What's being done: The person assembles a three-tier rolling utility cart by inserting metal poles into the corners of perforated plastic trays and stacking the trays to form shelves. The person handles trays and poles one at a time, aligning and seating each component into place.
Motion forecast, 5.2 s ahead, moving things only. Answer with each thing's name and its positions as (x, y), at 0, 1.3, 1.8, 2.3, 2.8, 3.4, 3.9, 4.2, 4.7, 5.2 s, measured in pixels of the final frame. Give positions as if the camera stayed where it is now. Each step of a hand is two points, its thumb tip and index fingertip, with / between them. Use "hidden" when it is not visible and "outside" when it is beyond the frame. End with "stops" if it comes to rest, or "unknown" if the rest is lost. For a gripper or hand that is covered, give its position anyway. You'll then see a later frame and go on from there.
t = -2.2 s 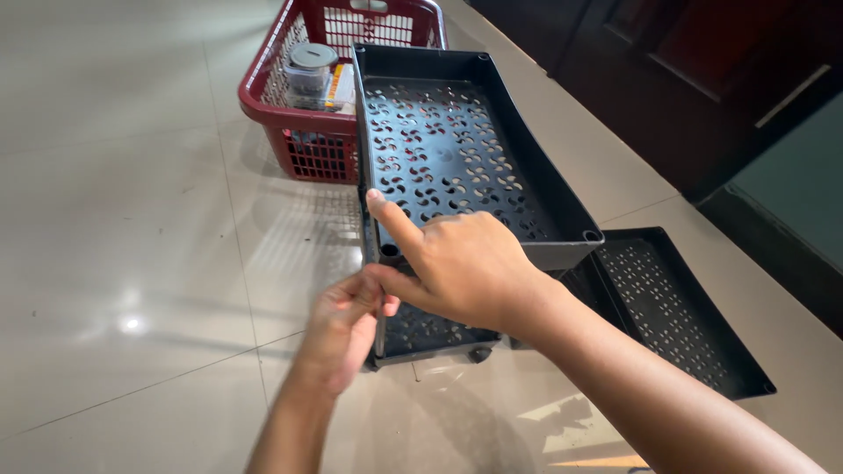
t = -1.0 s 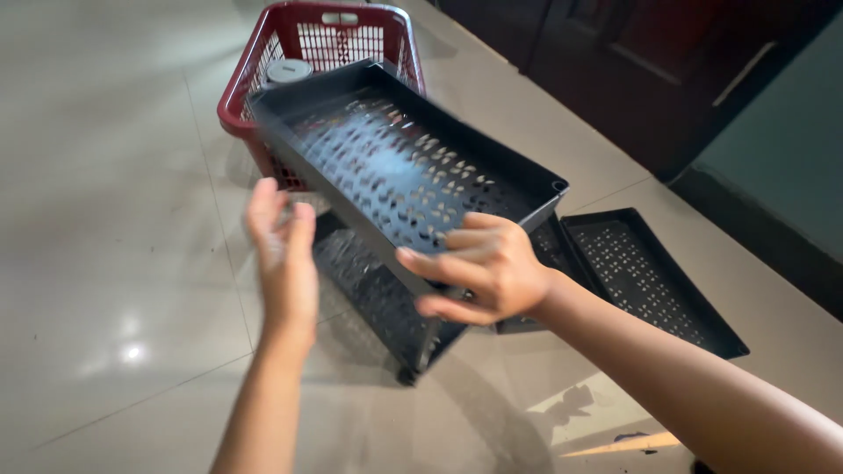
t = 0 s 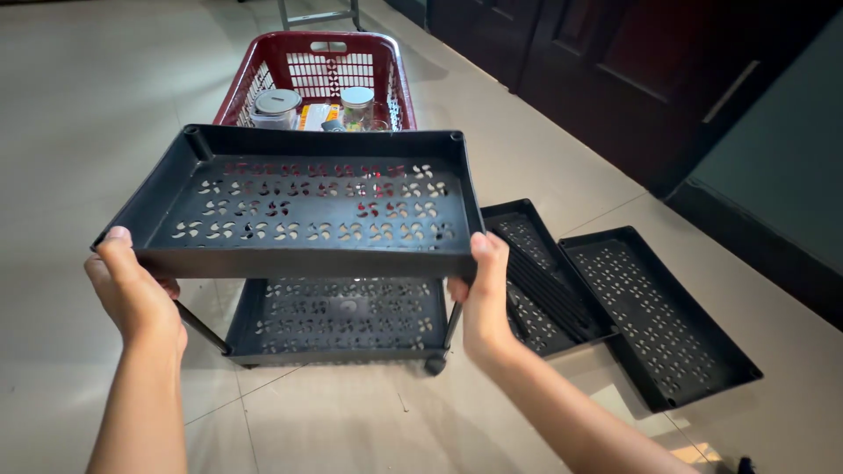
black two-tier rolling cart: (323, 244) (278, 273) (272, 272) (275, 276) (274, 318) (208, 306) (224, 280) (219, 274) (245, 239) (230, 276)
left hand: (116, 231)/(130, 238) (262, 289)/(161, 287) (186, 284)/(145, 229) (186, 265)/(145, 245) (264, 222)/(210, 218) (250, 342)/(272, 262) (258, 309)/(270, 259) (264, 301)/(272, 256) (305, 285)/(263, 257) (373, 313)/(333, 253)
right hand: (482, 238)/(466, 241) (456, 286)/(442, 268) (414, 235)/(390, 218) (411, 239)/(389, 213) (351, 389)/(370, 322) (413, 229)/(400, 222) (377, 183)/(364, 198) (386, 205)/(379, 176) (368, 269)/(397, 223) (409, 236)/(409, 215)

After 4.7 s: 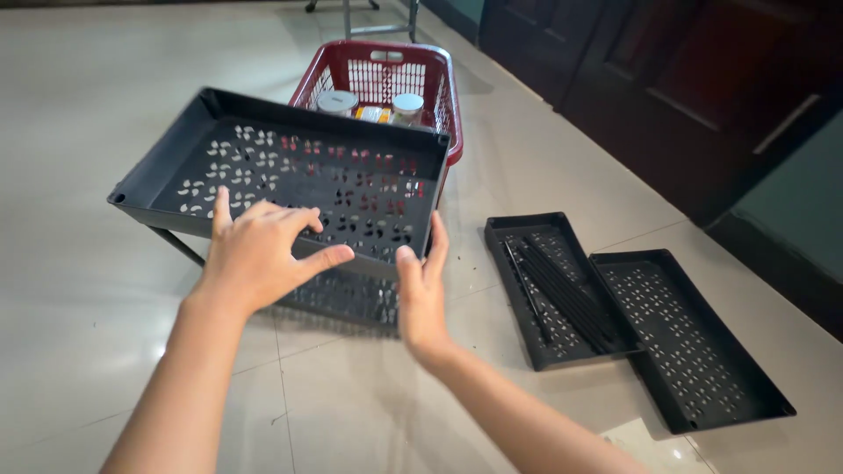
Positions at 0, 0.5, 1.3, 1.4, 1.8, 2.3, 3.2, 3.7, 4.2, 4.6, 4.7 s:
black two-tier rolling cart: (303, 211) (287, 239) (309, 234) (321, 226) (341, 239) (332, 244) (336, 233) (342, 235) (323, 251) (328, 247) (326, 245)
left hand: (349, 256)/(315, 230) (405, 289)/(374, 233) (397, 286)/(380, 244) (402, 265)/(374, 248) (433, 261)/(382, 229) (339, 278)/(320, 238) (342, 280)/(332, 240) (389, 267)/(370, 232) (361, 294)/(367, 281) (334, 288)/(341, 273) (329, 286)/(335, 270)
right hand: (405, 250)/(434, 214) (445, 225)/(446, 210) (431, 205)/(418, 194) (437, 211)/(418, 200) (390, 329)/(404, 288) (500, 185)/(483, 187) (479, 167)/(476, 154) (474, 255)/(471, 240) (481, 195)/(437, 216) (466, 197)/(428, 215) (460, 196)/(430, 207)

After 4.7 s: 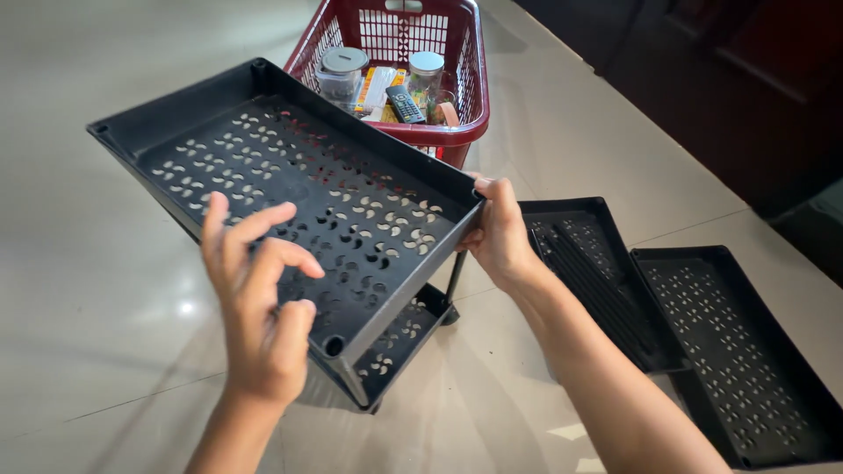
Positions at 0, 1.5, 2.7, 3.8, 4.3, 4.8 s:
black two-tier rolling cart: (310, 237) (331, 224) (346, 252) (329, 261) (336, 254) (400, 222)
left hand: (299, 307)/(308, 284) (117, 226)/(122, 215) (195, 258)/(250, 274) (480, 307)/(446, 288) (487, 304)/(461, 280) (457, 314)/(434, 299)
right hand: (484, 182)/(444, 192) (529, 209)/(516, 209) (441, 230)/(437, 205) (505, 314)/(526, 291) (606, 290)/(618, 275) (594, 321)/(603, 309)

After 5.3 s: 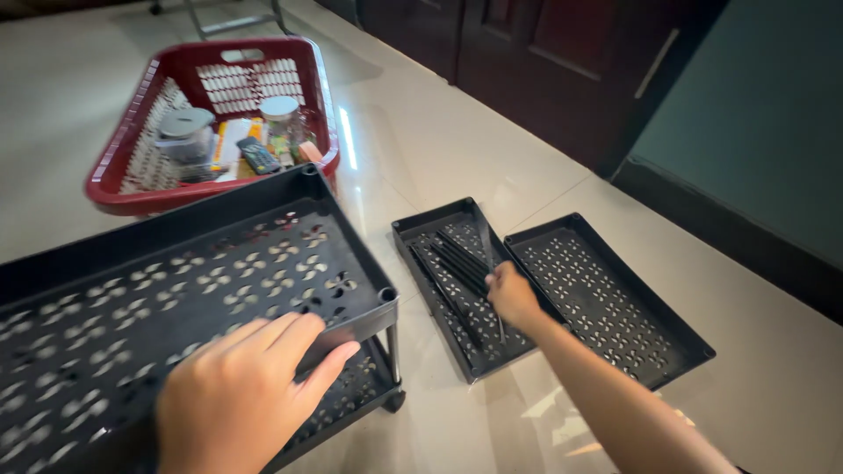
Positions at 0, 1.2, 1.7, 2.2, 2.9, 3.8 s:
black two-tier rolling cart: (191, 329) (136, 399) (143, 395) (143, 397) (132, 394) (177, 332)
left hand: (346, 345)/(308, 338) (383, 311)/(371, 301) (384, 317)/(373, 300) (389, 315)/(378, 306) (404, 290)/(369, 290) (198, 395)/(177, 386)
right hand: (489, 275)/(496, 274) (347, 232)/(359, 183) (314, 137)/(344, 165) outside/(397, 117) (398, 55)/(367, 148) (461, 317)/(459, 306)

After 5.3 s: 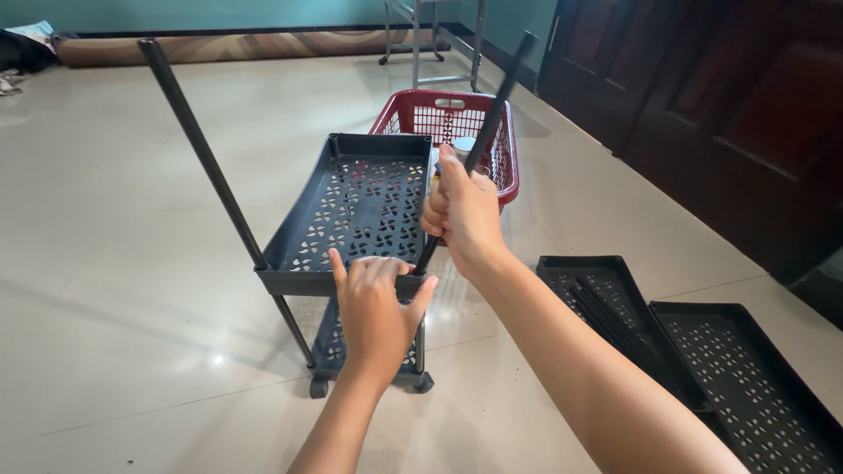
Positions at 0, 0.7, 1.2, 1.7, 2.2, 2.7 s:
black metal pole: (476, 153) (421, 145) (423, 151) (411, 154) (413, 155) (403, 173)
right hand: (446, 146)/(460, 193) (393, 167)/(409, 217) (399, 170)/(410, 220) (379, 177)/(409, 220) (422, 120)/(411, 186) (387, 126)/(397, 186)

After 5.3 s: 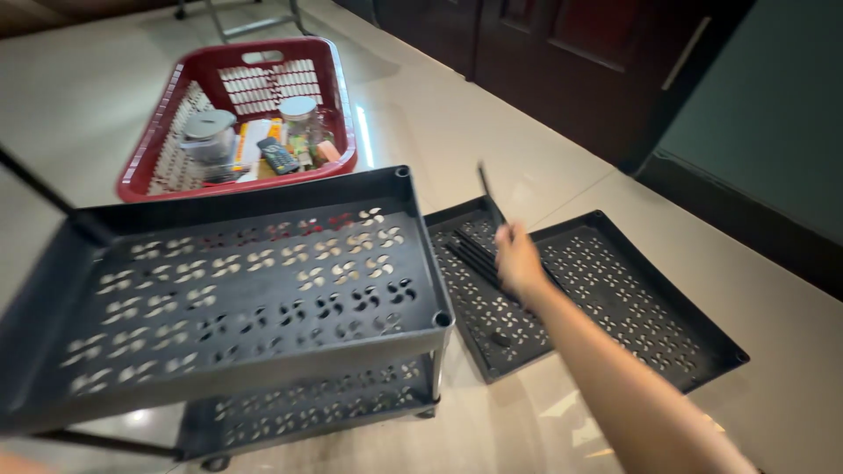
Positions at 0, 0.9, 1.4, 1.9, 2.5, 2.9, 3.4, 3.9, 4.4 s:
black two-tier rolling cart: hidden (218, 358) (222, 347) (200, 332) (186, 340) (189, 347) (187, 348) (215, 329) (194, 289)
black metal pole: (506, 237) (458, 145) (463, 150) (406, 129) (397, 130) (400, 164) (400, 164) (400, 164) hidden
right hand: (500, 235)/(499, 240) (421, 144)/(449, 200) (409, 196)/(427, 252) (430, 15)/(394, 134) (389, 71)/(376, 141) (379, 179)/(389, 163) (362, 217)/(358, 217) (347, 274)/(349, 278) (498, 267)/(497, 267)

